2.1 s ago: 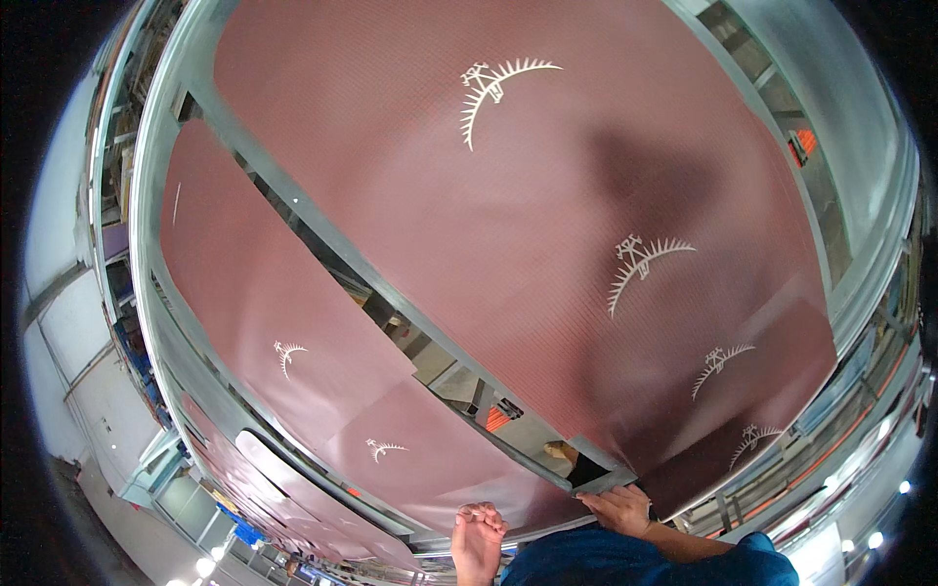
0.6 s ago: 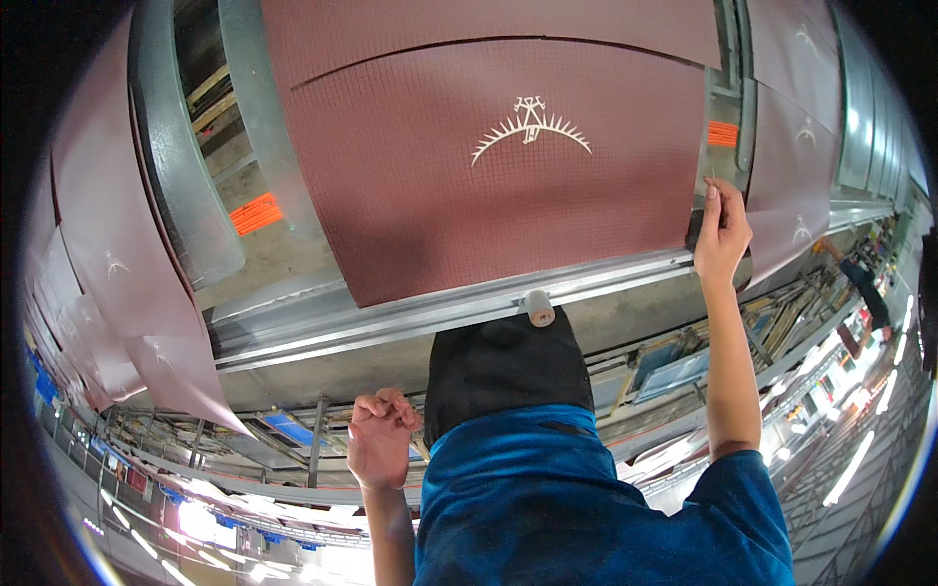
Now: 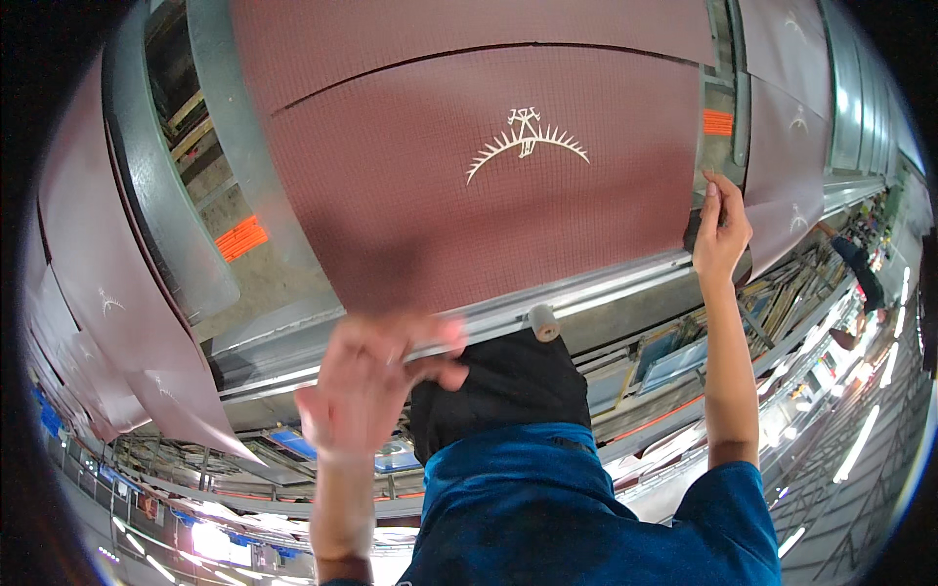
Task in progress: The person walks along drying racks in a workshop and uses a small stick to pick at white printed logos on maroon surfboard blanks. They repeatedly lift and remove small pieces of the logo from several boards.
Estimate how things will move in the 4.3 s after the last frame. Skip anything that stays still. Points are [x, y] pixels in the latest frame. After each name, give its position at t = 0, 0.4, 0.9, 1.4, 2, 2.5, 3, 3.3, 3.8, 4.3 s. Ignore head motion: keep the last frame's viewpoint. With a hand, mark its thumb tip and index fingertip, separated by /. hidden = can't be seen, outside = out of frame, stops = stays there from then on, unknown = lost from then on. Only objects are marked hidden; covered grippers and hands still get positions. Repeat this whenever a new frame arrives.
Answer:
thin wooden stick: hidden hidden hidden hidden [129, 198] [130, 190] [100, 266] [91, 302] [88, 279] [89, 280]
left hand: [281, 395]/[384, 348] [302, 188]/[420, 113] [300, 434]/[371, 396] [202, 520]/[214, 499] [179, 486]/[195, 468] [68, 339]/[78, 311] [66, 308]/[83, 279] stops
right hand: [710, 186]/[704, 175] [710, 188]/[704, 179] [728, 173]/[727, 158] [136, 214]/[138, 212] [132, 211]/[141, 207] [135, 200]/[138, 197] [56, 294]/[51, 288] [92, 306]/[83, 293] [92, 281]/[87, 277] [93, 281]/[88, 279]

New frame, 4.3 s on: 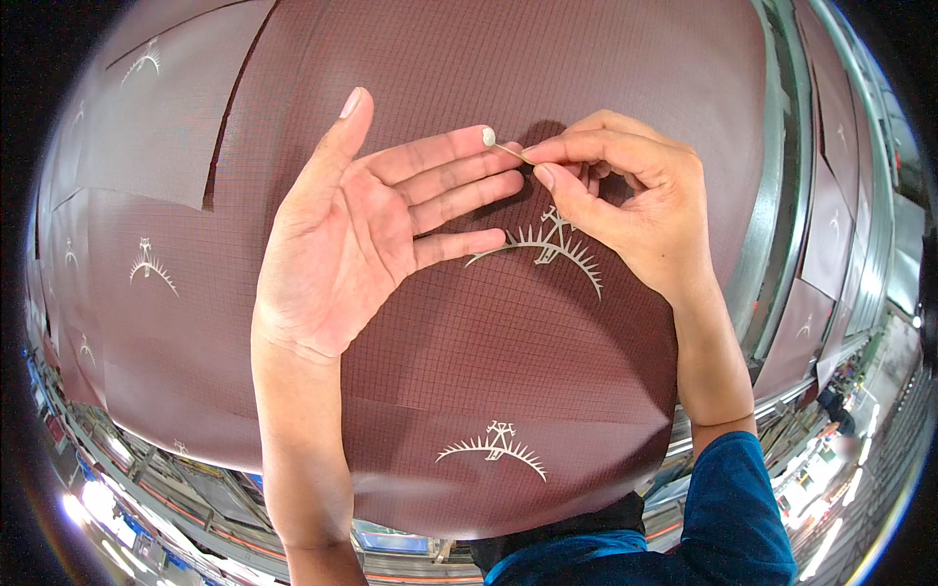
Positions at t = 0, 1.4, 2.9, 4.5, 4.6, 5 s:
thin wooden stick: [522, 155] [570, 247] [523, 246] stops
left hand: [338, 98]/[485, 136] [303, 92]/[432, 89] [318, 88]/[438, 88] unknown
right hand: [551, 173]/[539, 154] [596, 263]/[582, 249] [560, 262]/[540, 248] [560, 250]/[542, 242] stops

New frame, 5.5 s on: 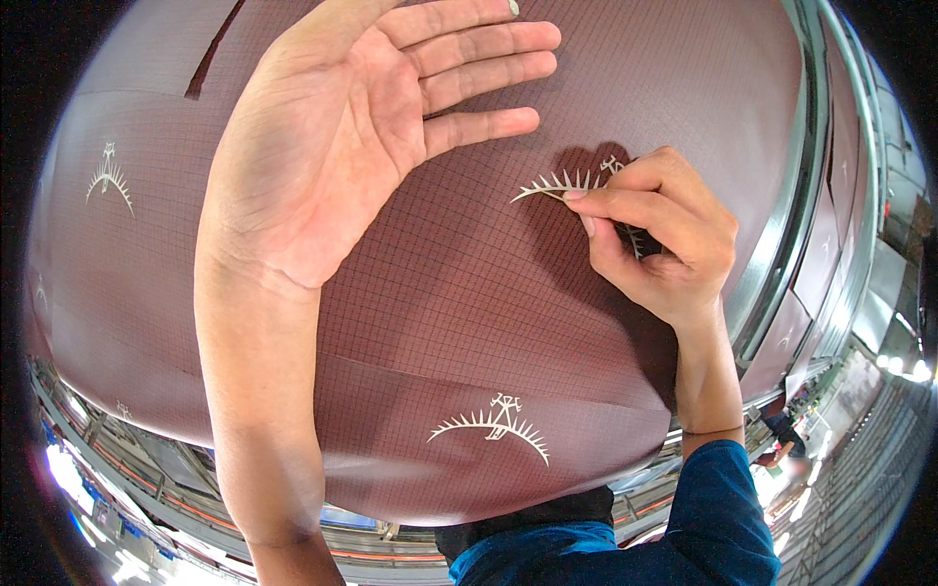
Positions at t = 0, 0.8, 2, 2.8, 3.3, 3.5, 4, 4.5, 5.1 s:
thin wooden stick: [564, 201] [567, 35] hidden outside [594, 92] [603, 123] [621, 217] [618, 218] [607, 216]
left hand: outside [587, 15]/outside unknown
right hand: [596, 213]/[588, 197] [625, 124]/[653, 35] [652, 253]/[692, 242] [615, 234]/[635, 217] [614, 182]/[602, 105] [620, 189]/[618, 116] [637, 232]/[635, 217] [631, 234]/[631, 214] [623, 235]/[623, 216]

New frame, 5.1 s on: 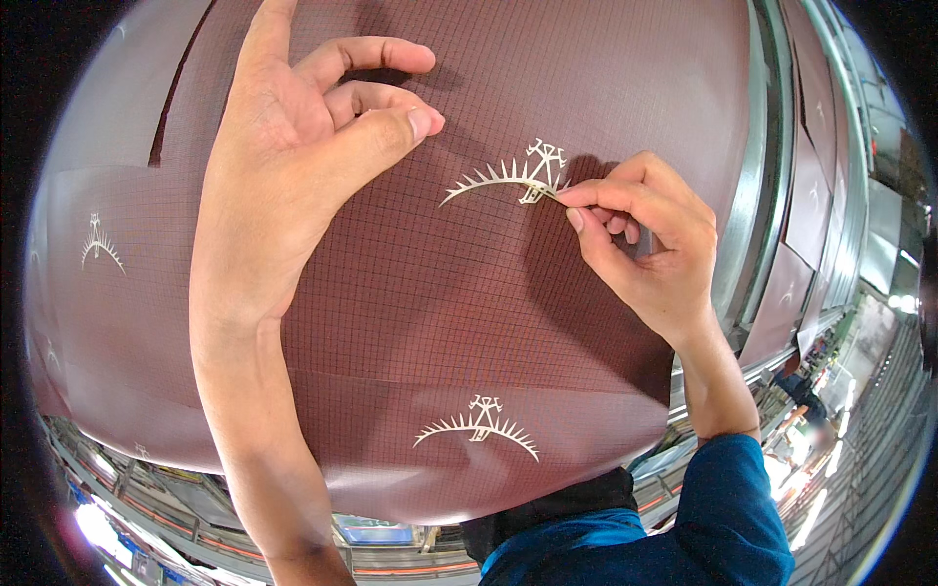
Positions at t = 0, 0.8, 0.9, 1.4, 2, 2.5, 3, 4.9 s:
thin wooden stick: [558, 199] [556, 199] [559, 199] [557, 198] [598, 172] [519, 111] [421, 126] hidden
left hand: [438, 88]/outside [433, 115]/outside [435, 108]/outside [436, 87]/outside [487, 132]/outside [498, 136]/outside [405, 108]/outside [509, 198]/outside
right hand: [581, 215]/[572, 196] [581, 215]/[571, 199] [582, 215]/[573, 199] [580, 215]/[570, 195] [604, 212]/[603, 180] [573, 181]/[586, 119] [554, 249]/[556, 177] [532, 144]/[515, 144]

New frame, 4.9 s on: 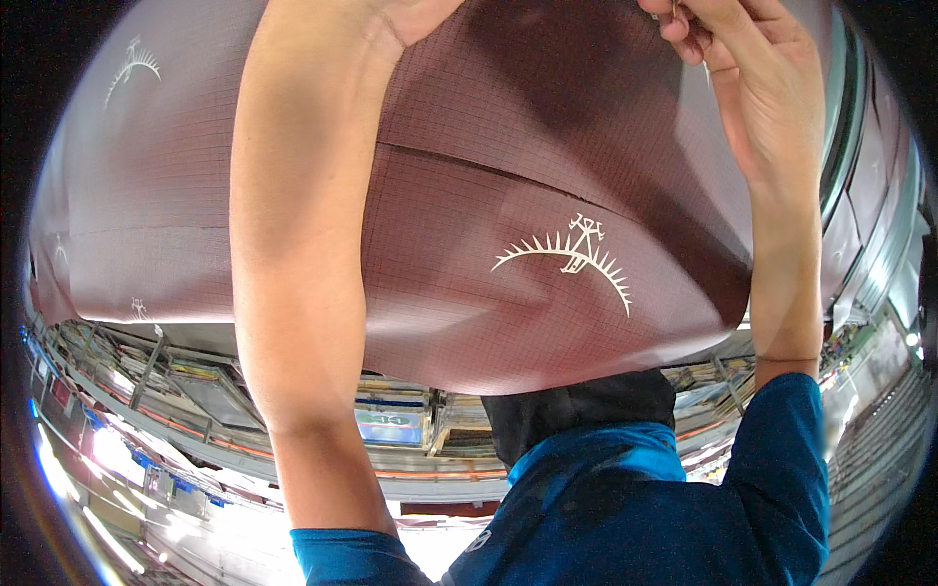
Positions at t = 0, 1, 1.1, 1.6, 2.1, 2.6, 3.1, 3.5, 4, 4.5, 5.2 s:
right hand: outside [288, 433]/[283, 415] [292, 387]/[294, 371] [439, 294]/[450, 279] [394, 378]/[395, 369] unknown

